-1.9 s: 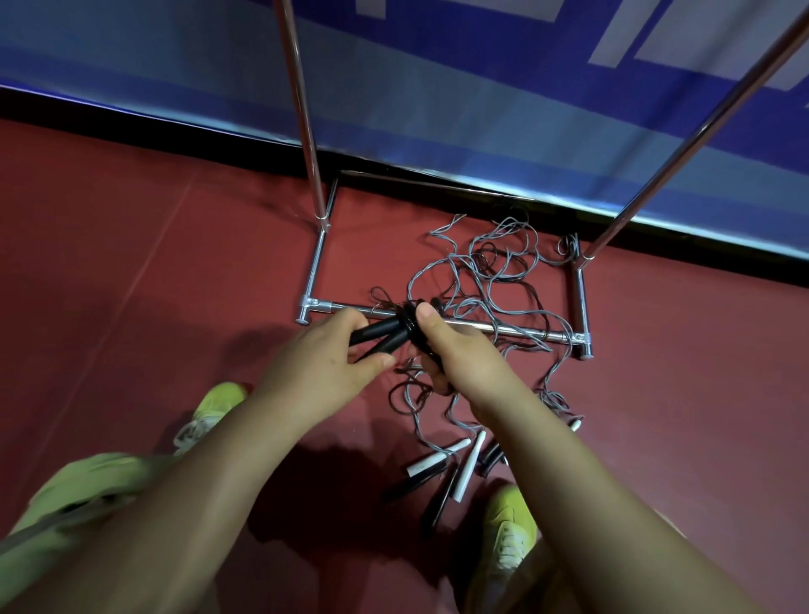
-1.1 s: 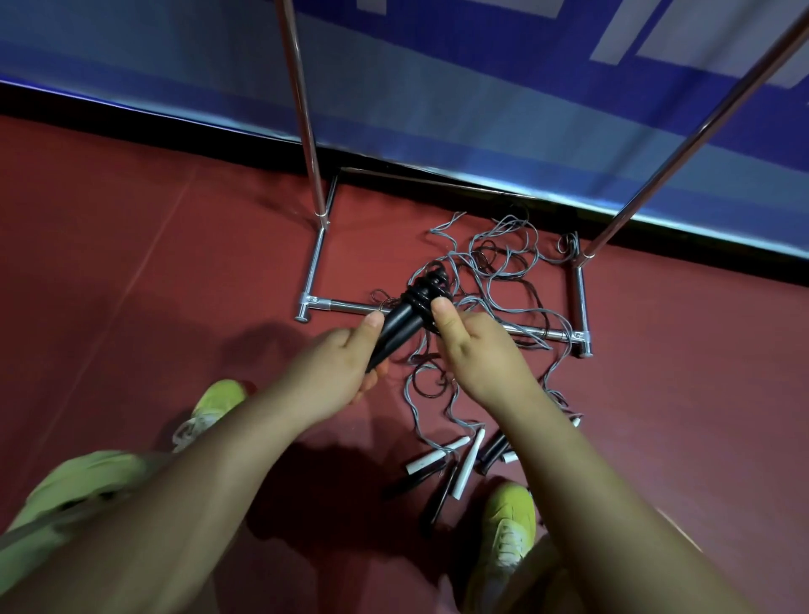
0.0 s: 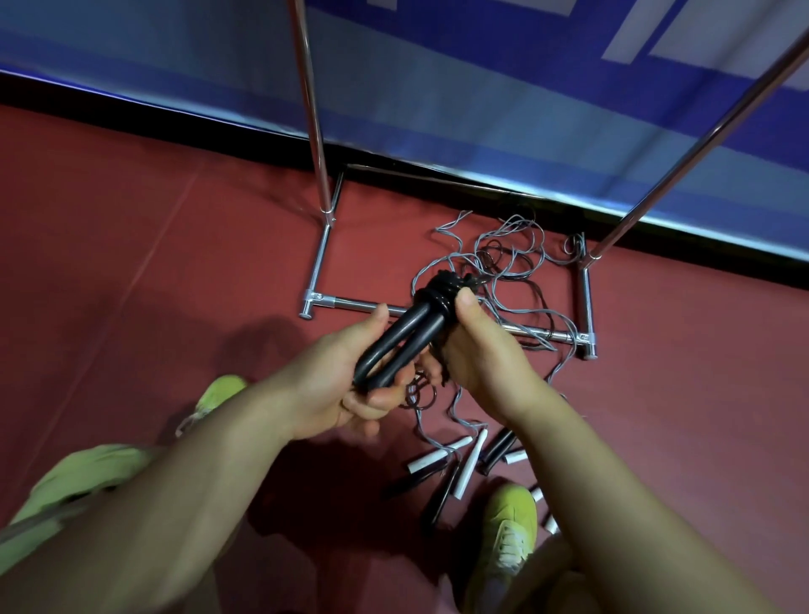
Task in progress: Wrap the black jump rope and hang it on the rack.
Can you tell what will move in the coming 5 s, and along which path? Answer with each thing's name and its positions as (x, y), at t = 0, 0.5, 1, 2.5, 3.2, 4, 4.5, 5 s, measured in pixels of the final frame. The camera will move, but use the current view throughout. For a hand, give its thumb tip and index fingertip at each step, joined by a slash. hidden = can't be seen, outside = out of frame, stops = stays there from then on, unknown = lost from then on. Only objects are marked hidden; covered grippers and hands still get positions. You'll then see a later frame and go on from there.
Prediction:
left hand: (393, 306)/(417, 383) (388, 312)/(386, 371) (403, 345)/(381, 348) (401, 337)/(368, 352) (388, 305)/(408, 371) (392, 324)/(389, 358) (403, 340)/(385, 344) (388, 296)/(417, 392)
right hand: (450, 285)/(407, 326) (440, 296)/(458, 362) (428, 298)/(433, 342) (431, 299)/(410, 363) (431, 298)/(412, 347) (440, 302)/(431, 365) (421, 308)/(446, 354) (431, 320)/(432, 348)

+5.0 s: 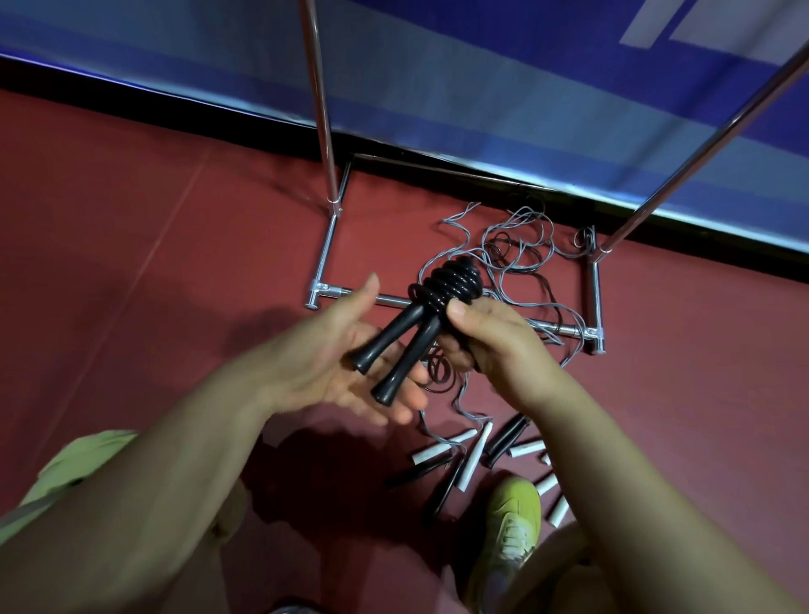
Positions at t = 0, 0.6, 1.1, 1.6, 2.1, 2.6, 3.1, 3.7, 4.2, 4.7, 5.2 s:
black jump rope: (429, 311) (423, 303) (422, 310) (441, 309) (429, 318) (427, 307) (434, 316) (432, 303) (427, 304) (433, 320) (454, 317)
left hand: (397, 285)/(424, 383) (398, 300)/(389, 369) (405, 318)/(370, 342) (408, 291)/(434, 380) (402, 311)/(416, 376) (405, 303)/(396, 360) (412, 338)/(392, 347) (412, 301)/(426, 374) (414, 336)/(390, 365) (406, 330)/(385, 358) (415, 305)/(462, 395)
right hand: (440, 310)/(441, 339) (426, 309)/(426, 353) (425, 295)/(414, 355) (462, 283)/(436, 320) (450, 293)/(444, 363) (435, 299)/(462, 353) (422, 302)/(416, 348) (439, 298)/(439, 360) (421, 310)/(456, 368) (424, 297)/(417, 364) (459, 328)/(438, 335)

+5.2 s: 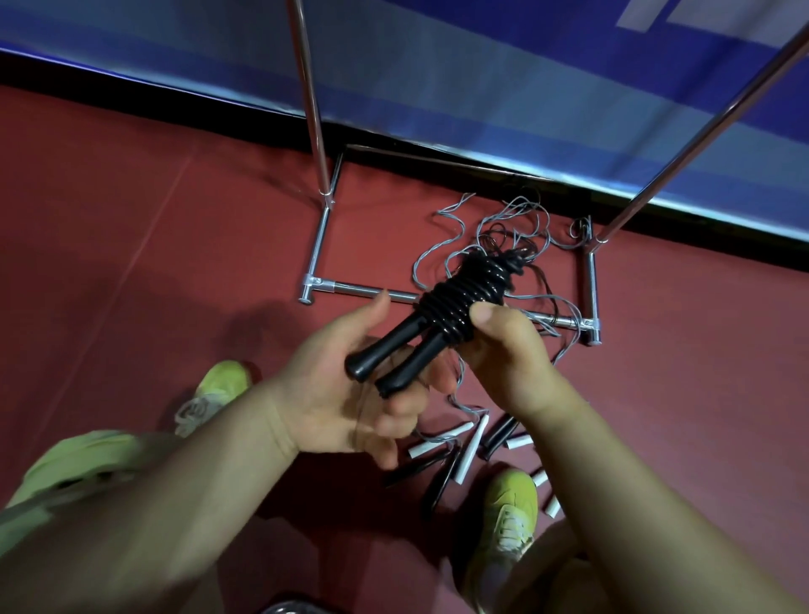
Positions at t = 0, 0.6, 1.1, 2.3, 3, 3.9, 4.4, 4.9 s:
black jump rope: (445, 310) (417, 296) (388, 281) (414, 304) (417, 289) (413, 311) (407, 305) (407, 312)
left hand: (404, 299)/(454, 391) (379, 282)/(405, 354) (364, 275)/(384, 332) (411, 333)/(401, 357) (394, 288)/(382, 353) (415, 344)/(380, 350) (380, 277)/(415, 357) (378, 281)/(397, 367)
right hand: (450, 322)/(430, 329) (429, 285)/(411, 333) (433, 284)/(419, 367) (412, 299)/(426, 344) (414, 291)/(435, 368) (407, 308)/(405, 344) (412, 299)/(405, 323) (413, 315)/(435, 384)

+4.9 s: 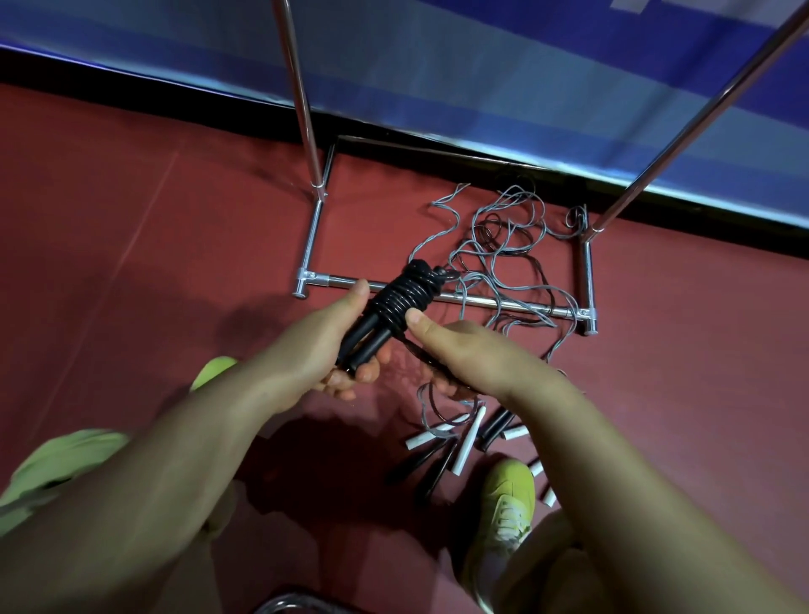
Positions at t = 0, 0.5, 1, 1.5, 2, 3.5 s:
left hand: (369, 273)/(389, 360) (397, 333)/(361, 354) (393, 308)/(410, 364) (375, 282)/(395, 351) (371, 294)/(364, 341) (385, 289)/(391, 334)
right hand: (404, 307)/(428, 376) (410, 292)/(398, 364) (407, 296)/(405, 343) (418, 291)/(415, 342) (406, 312)/(421, 349) (416, 290)/(419, 336)

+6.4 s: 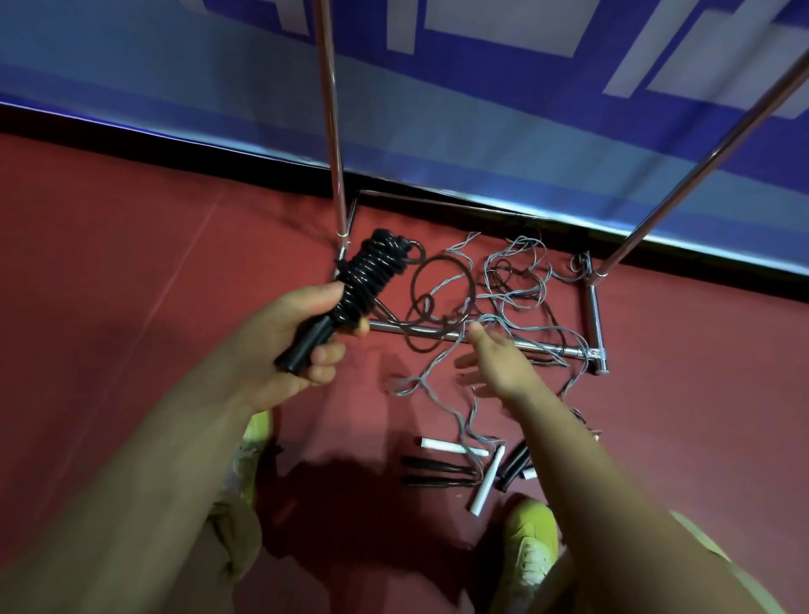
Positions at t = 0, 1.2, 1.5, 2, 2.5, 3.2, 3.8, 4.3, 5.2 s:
black jump rope: (363, 284) (444, 340) (452, 341) (435, 342) (439, 351) (436, 363) (427, 358) (435, 362) (441, 358)
left hand: (352, 284)/(363, 308) (456, 373)/(432, 321) (466, 388)/(458, 407) (439, 374)/(411, 383) (457, 376)/(433, 376) (438, 393)/(447, 357) (441, 386)/(426, 346) (429, 359)/(438, 342) (451, 381)/(441, 333)
right hand: (473, 321)/(459, 336) (456, 318)/(448, 374) (461, 327)/(482, 373) (449, 342)/(456, 400) (445, 332)/(456, 381) (440, 372)/(439, 393) (438, 343)/(446, 385) (445, 351)/(450, 383) (449, 328)/(447, 374)

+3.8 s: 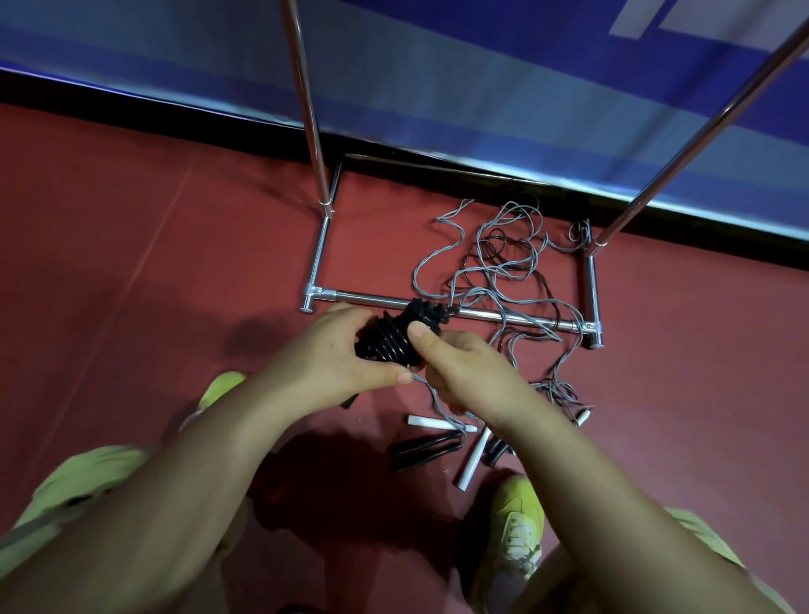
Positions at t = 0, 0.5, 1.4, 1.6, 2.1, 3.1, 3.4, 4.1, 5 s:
black jump rope: (397, 339) (404, 344) (410, 340) (411, 343) (412, 334) (411, 339) (411, 342) (398, 342) (392, 357)
left hand: (411, 370)/(396, 325) (397, 341)/(407, 322) (422, 365)/(411, 312) (396, 292)/(427, 353) (407, 320)/(404, 356) (401, 360)/(418, 320) (416, 374)/(423, 348) (417, 375)/(414, 328) (408, 355)/(420, 338)
right hand: (408, 323)/(417, 369) (416, 332)/(421, 366) (420, 307)/(417, 357) (433, 315)/(432, 347) (438, 311)/(434, 387) (432, 326)/(423, 345) (431, 322)/(416, 350) (421, 316)/(433, 371) (422, 344)/(420, 361)

